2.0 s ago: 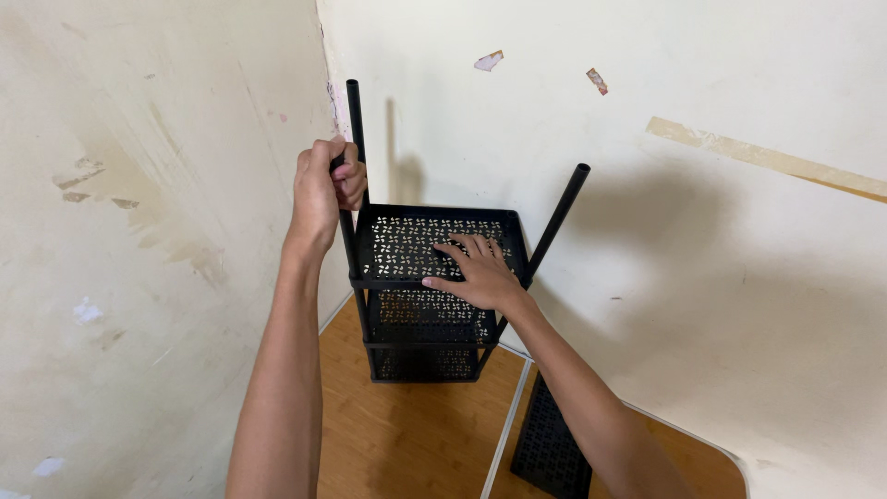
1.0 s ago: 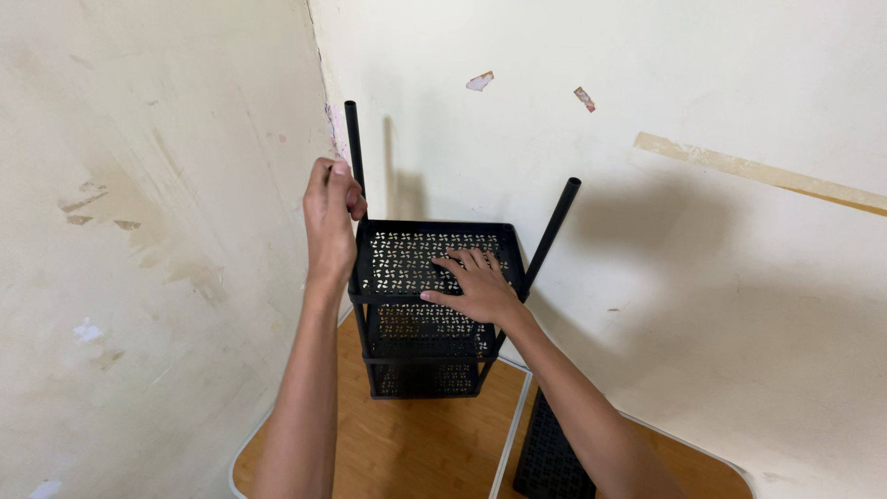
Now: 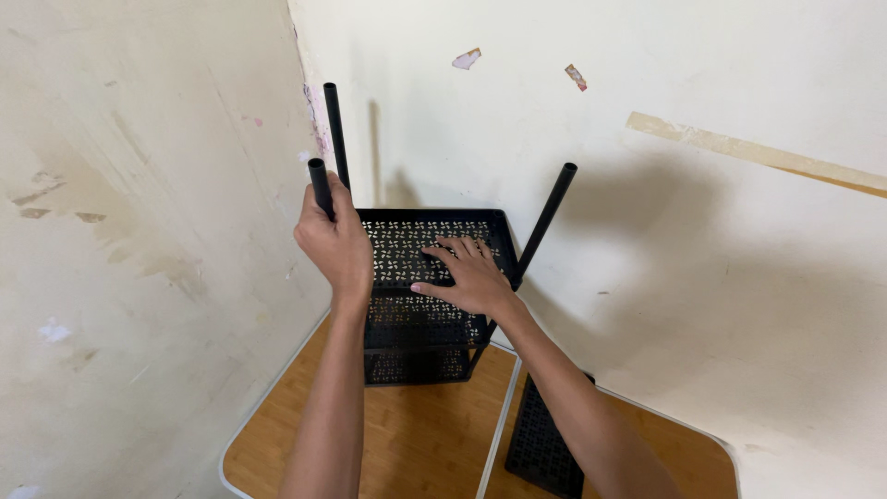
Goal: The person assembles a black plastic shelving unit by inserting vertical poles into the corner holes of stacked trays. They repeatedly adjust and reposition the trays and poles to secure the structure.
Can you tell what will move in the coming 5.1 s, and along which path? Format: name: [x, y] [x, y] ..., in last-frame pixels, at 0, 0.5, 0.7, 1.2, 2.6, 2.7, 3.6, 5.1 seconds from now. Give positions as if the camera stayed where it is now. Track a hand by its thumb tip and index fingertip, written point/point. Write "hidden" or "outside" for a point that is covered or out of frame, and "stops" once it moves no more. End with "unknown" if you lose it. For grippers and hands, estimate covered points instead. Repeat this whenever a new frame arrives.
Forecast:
left hand: [333, 179]/[347, 213] [332, 182]/[340, 218] [334, 184]/[348, 212] [334, 187]/[337, 218] [343, 208]/[343, 247] [338, 206]/[346, 235] [311, 166]/[328, 191] [313, 190]/[339, 224]

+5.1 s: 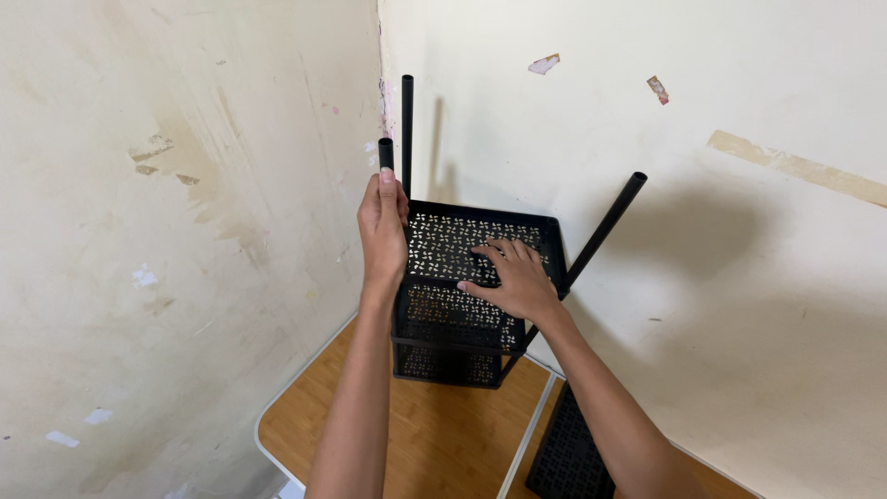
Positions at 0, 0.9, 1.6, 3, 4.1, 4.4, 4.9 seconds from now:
left hand: [382, 171]/[400, 206] [398, 206]/[405, 237] [403, 167]/[407, 190] [379, 156]/[396, 190] [380, 188]/[398, 221] [371, 180]/[384, 224] [381, 207]/[398, 237]
right hand: [459, 291]/[478, 250] [457, 290]/[478, 249] [502, 247]/[500, 229] [645, 175]/[608, 206] [598, 193]/[604, 236] [601, 194]/[605, 235] [578, 221]/[569, 252]

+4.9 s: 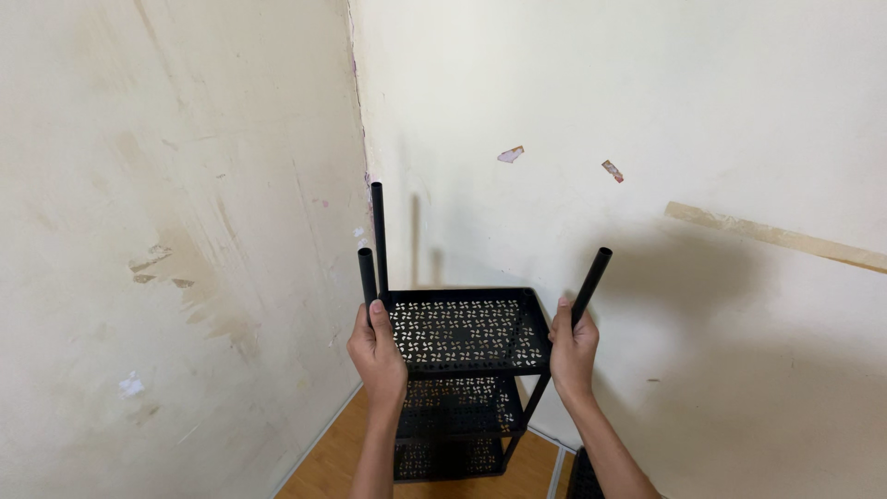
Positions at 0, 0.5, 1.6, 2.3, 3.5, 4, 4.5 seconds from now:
left hand: [376, 300]/[393, 327] [370, 305]/[380, 338] [386, 241]/[374, 287] [395, 288]/[392, 326] [395, 280]/[394, 301] [362, 243]/[387, 280] [378, 285]/[398, 313]
right hand: [564, 297]/[560, 327] [566, 304]/[580, 339] [588, 243]/[605, 282] [573, 294]/[573, 325] stops

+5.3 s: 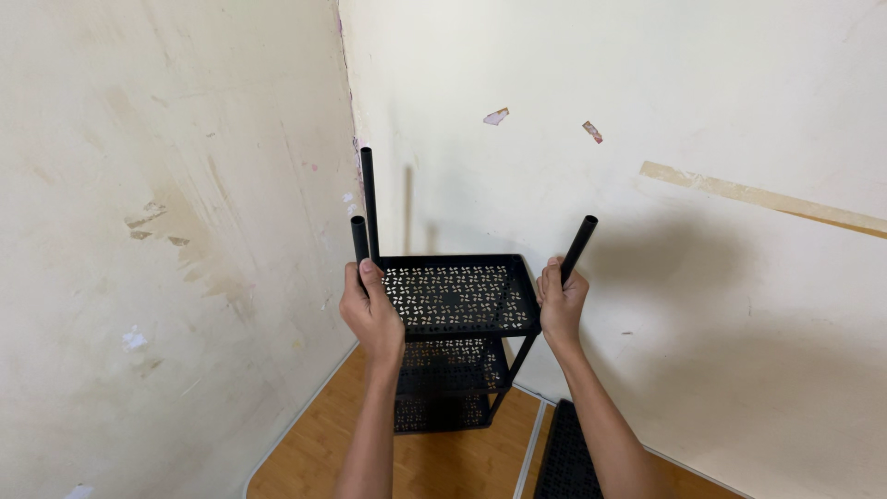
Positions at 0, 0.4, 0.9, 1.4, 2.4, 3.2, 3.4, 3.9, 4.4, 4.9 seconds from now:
black plastic pole: [564, 273] [563, 274] [552, 260] [561, 265] stops
left hand: [364, 263]/[381, 285] [353, 263]/[370, 296] [360, 228]/[368, 232] [362, 200]/[376, 244] [358, 220]/[376, 259] [354, 241]/[373, 281] [354, 246]/[374, 280] [357, 266]/[368, 305] [364, 233]/[379, 261] [365, 236]/[376, 262]
right hand: [551, 258]/[549, 286] [551, 258]/[548, 287] [544, 267]/[553, 267] [470, 300]/[473, 289] [469, 301]/[476, 285] [466, 308]/[473, 288] stops

